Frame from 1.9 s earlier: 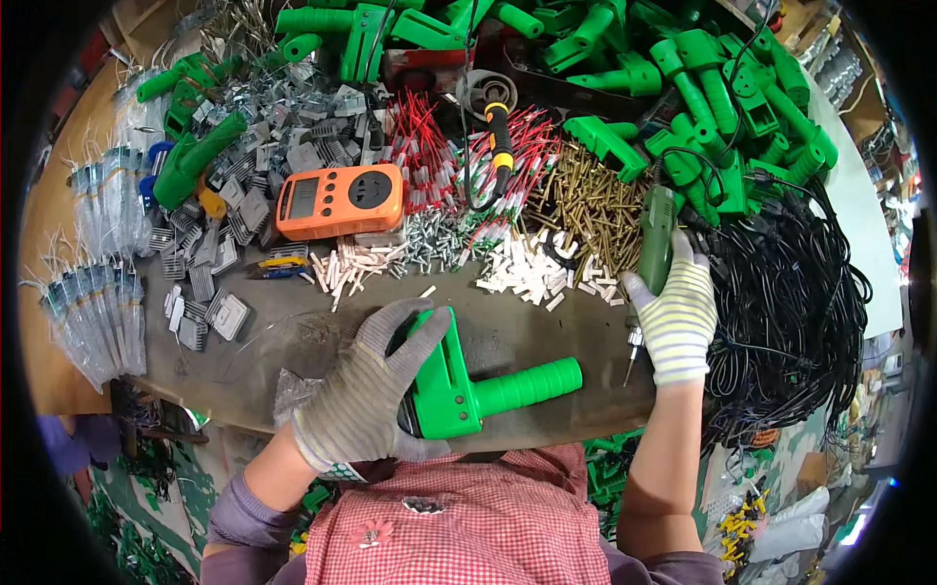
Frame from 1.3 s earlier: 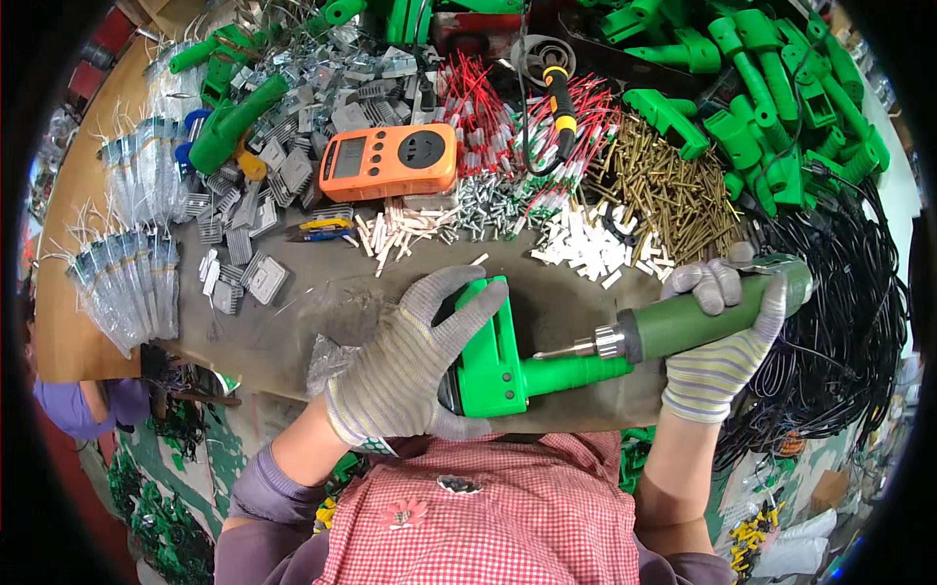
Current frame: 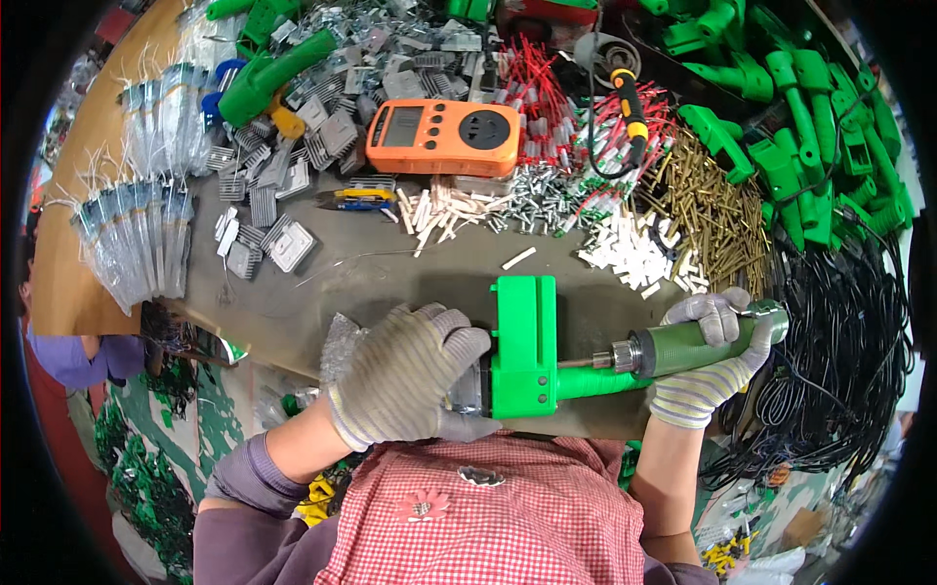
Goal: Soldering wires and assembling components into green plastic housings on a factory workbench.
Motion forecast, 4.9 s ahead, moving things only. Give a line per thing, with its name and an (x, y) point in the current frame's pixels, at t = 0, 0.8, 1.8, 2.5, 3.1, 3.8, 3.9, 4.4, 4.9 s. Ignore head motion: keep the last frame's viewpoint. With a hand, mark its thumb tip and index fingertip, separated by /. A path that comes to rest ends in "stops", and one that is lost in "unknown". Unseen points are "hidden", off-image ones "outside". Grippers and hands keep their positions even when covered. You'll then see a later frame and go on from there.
green plastic housing with bubble-wrapped metal plate: (521, 382) (526, 381) (517, 377) (520, 376) (524, 368) (518, 351) (518, 351) (518, 355) (528, 358)
olive green electric screwdriver: (688, 345) (690, 335) (691, 386) (688, 398) (746, 253) (741, 266) stops
left hand: (485, 424)/(482, 337) (497, 418)/(476, 353) (493, 416)/(473, 349) (497, 414)/(477, 350) (451, 406)/(451, 324) (510, 230)/(509, 207) (549, 149)/(552, 140) (575, 170)/(579, 152) (515, 276)/(516, 252)
right hand: (774, 318)/(751, 306) (773, 308)/(756, 294) (779, 365)/(755, 361) (783, 377)/(756, 385) (752, 241)/(783, 201) (579, 215)/(576, 209) (576, 226)/(577, 219) (550, 361)/(545, 346) (570, 371)/(552, 351)

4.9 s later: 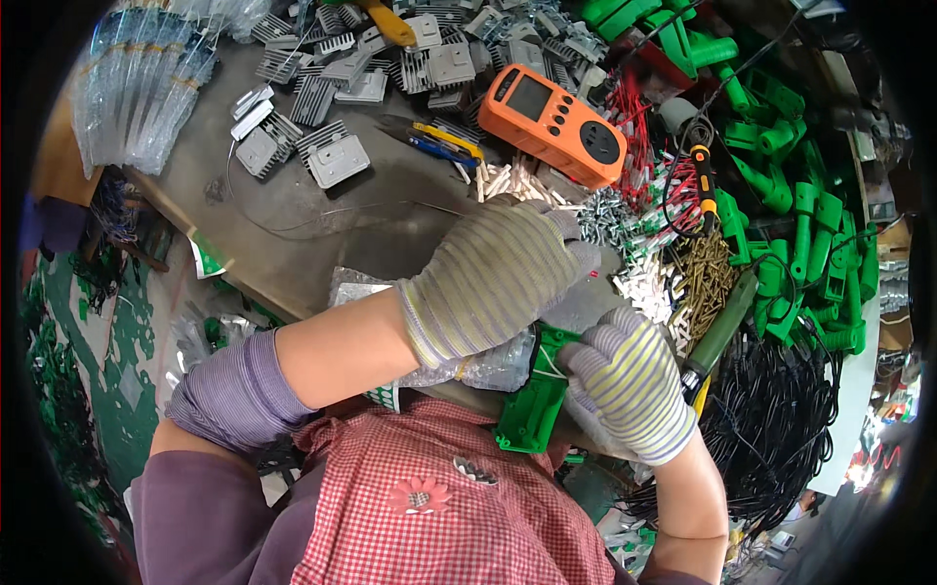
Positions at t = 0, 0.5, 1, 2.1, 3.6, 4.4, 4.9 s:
green plastic housing with bubble-wrapped metal plate: (548, 360) (550, 364) (550, 379) (550, 379) (542, 376) (570, 410) (569, 415)
indicator light with two red wires: (591, 273) (585, 285) (595, 349) (599, 319) (589, 329) (604, 425) (617, 420)
left hand: (570, 282)/(576, 260) (566, 294)/(561, 274) (588, 318)/(573, 303) (582, 346)/(574, 329) (592, 302)/(587, 301) (499, 389)/(540, 354) (503, 401)/(541, 372)
right hand: (580, 381)/(572, 359) (577, 378)/(574, 359) (594, 336)/(614, 306) (581, 393)/(588, 381) (554, 358)/(570, 354) (555, 412)/(565, 359) (567, 428)/(562, 383)

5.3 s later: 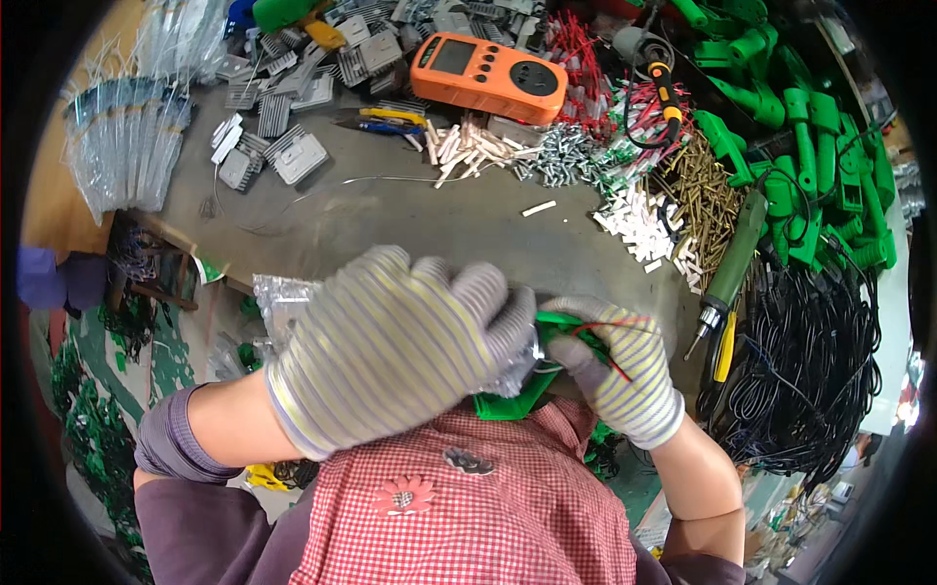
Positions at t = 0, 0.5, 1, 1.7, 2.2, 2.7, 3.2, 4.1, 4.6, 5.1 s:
green plastic housing with bubble-wrapped metal plate: (542, 354) (521, 317) (534, 321) stops
indicator light with two red wires: (591, 341) (575, 272) (573, 274) (559, 299) (583, 260) (611, 252) (589, 263) stops
left hand: (466, 341)/(505, 297) (532, 300)/(548, 242) (520, 287)/(522, 274) (515, 281)/(518, 268) (535, 269)/(534, 260) (540, 300)/(527, 294) (538, 326)/(544, 307) (532, 320)/(536, 304) (546, 331)/(547, 307) (544, 310)/(539, 301)
right hand: (555, 344)/(554, 310) (595, 336)/(630, 291) (570, 349)/(592, 328) (571, 286)/(571, 283) (531, 301)/(544, 290) (585, 289)/(591, 273) (579, 342)/(588, 314) (580, 322)/(572, 355) (594, 327)/(588, 355) (631, 251)/(636, 240)

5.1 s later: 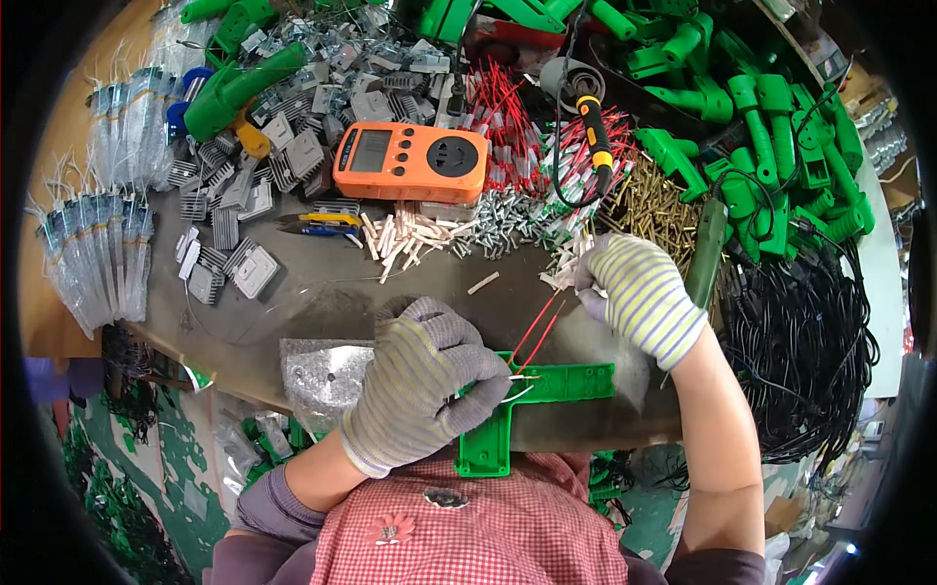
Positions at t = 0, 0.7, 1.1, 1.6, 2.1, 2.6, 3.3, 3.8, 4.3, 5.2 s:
black power cord with plug: hidden hidden hidden hidden hidden (834, 157) (693, 284) (693, 279) (710, 280) (705, 286)
short white insulating sleeve: hidden (550, 367) (531, 369) (507, 372) (482, 373) (482, 373) (482, 373) (482, 373) (482, 373) hidden
thin pale insulating sleeve: (483, 282) (483, 282) (483, 282) (483, 282) (483, 282) (483, 282) (483, 282) (479, 303) (474, 331) (554, 383)
left hand: (499, 383)/(491, 377) (496, 383)/(489, 369) (499, 389)/(488, 377) (467, 399)/(444, 373) (483, 393)/(454, 305) (439, 436)/(410, 331) (442, 366)/(446, 302) (441, 303)/(452, 275) (459, 339)/(450, 331) (533, 394)/(524, 376)
right hand: (590, 292)/(593, 281) (555, 379)/(561, 358) (526, 387)/(523, 373) (493, 387)/(514, 374) (849, 319)/(882, 304) (886, 220)/(872, 183) (708, 331)/(728, 298) (534, 287)/(539, 281) (619, 348)/(619, 324) (565, 375)/(586, 378)

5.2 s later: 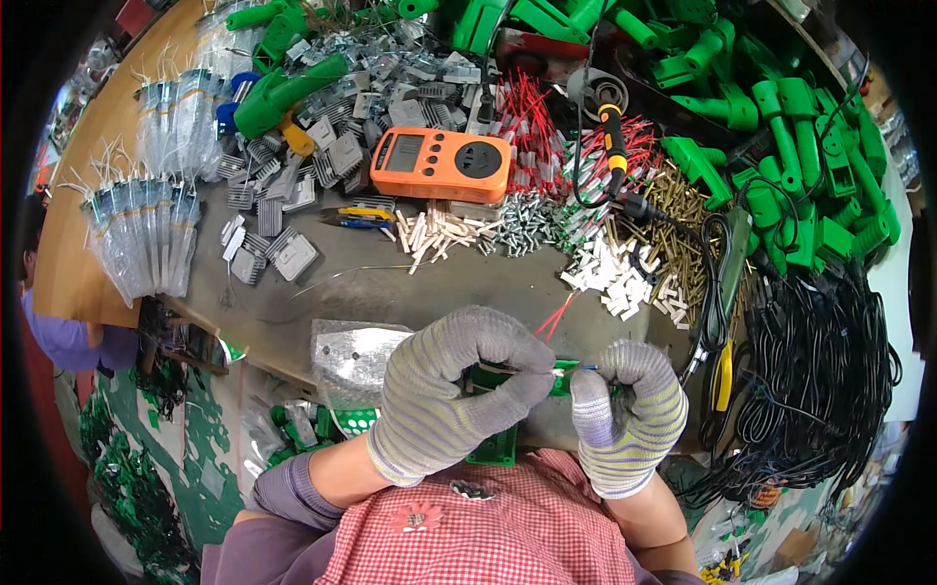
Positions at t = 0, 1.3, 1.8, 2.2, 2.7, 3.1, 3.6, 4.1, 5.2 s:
black power cord with plug: (710, 285) hidden (696, 293) (690, 302) (694, 306) (697, 305) (701, 307) (699, 305) (681, 304)
thin pale insulating sleeve: (556, 373) hidden hidden hidden hidden (544, 407) (542, 401) hidden hidden
left hand: (536, 383)/(526, 362) (576, 402)/(573, 385) (532, 438)/(537, 417) (552, 447)/(558, 425) (553, 448)/(589, 323) (529, 416)/(544, 335) (536, 410)/(544, 337) (405, 440)/(396, 392) (493, 417)/(494, 399)
right hand: (569, 367)/(589, 371) (590, 376)/(603, 318) (559, 420)/(574, 346) (548, 432)/(556, 405) (559, 417)/(567, 401) (544, 429)/(554, 415) (530, 421)/(542, 389) (546, 419)/(550, 408) (521, 332)/(545, 330)

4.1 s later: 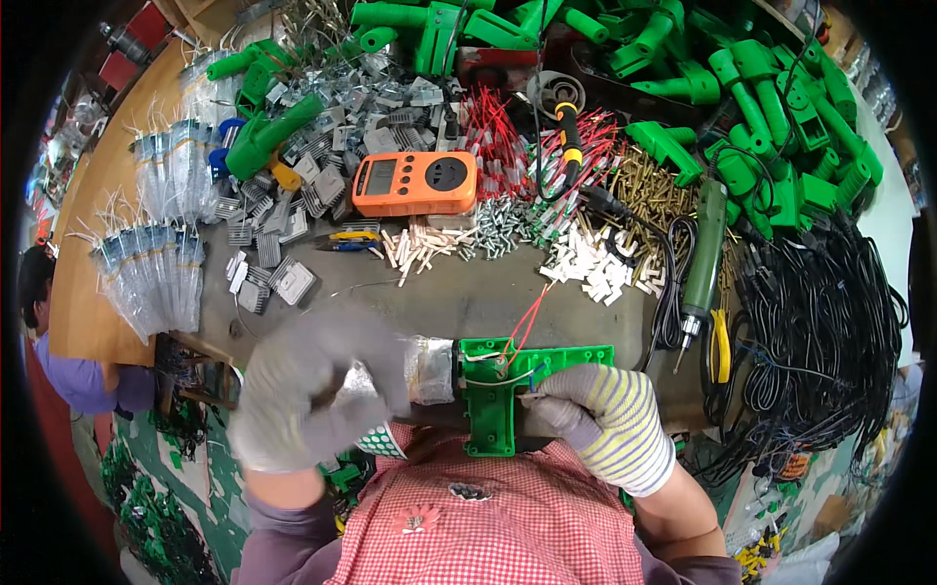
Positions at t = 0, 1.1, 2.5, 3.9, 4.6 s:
black power cord with plug: (672, 278) (658, 281) (633, 289) stops
left hand: (394, 430)/(382, 385) (491, 413)/(489, 395) (504, 399)/(503, 379) (502, 394)/(501, 384) (508, 398)/(498, 391)
right hand: (535, 407)/(540, 396) (507, 329)/(531, 325) (526, 389)/(531, 379) (538, 404)/(544, 392) (546, 392)/(552, 375)

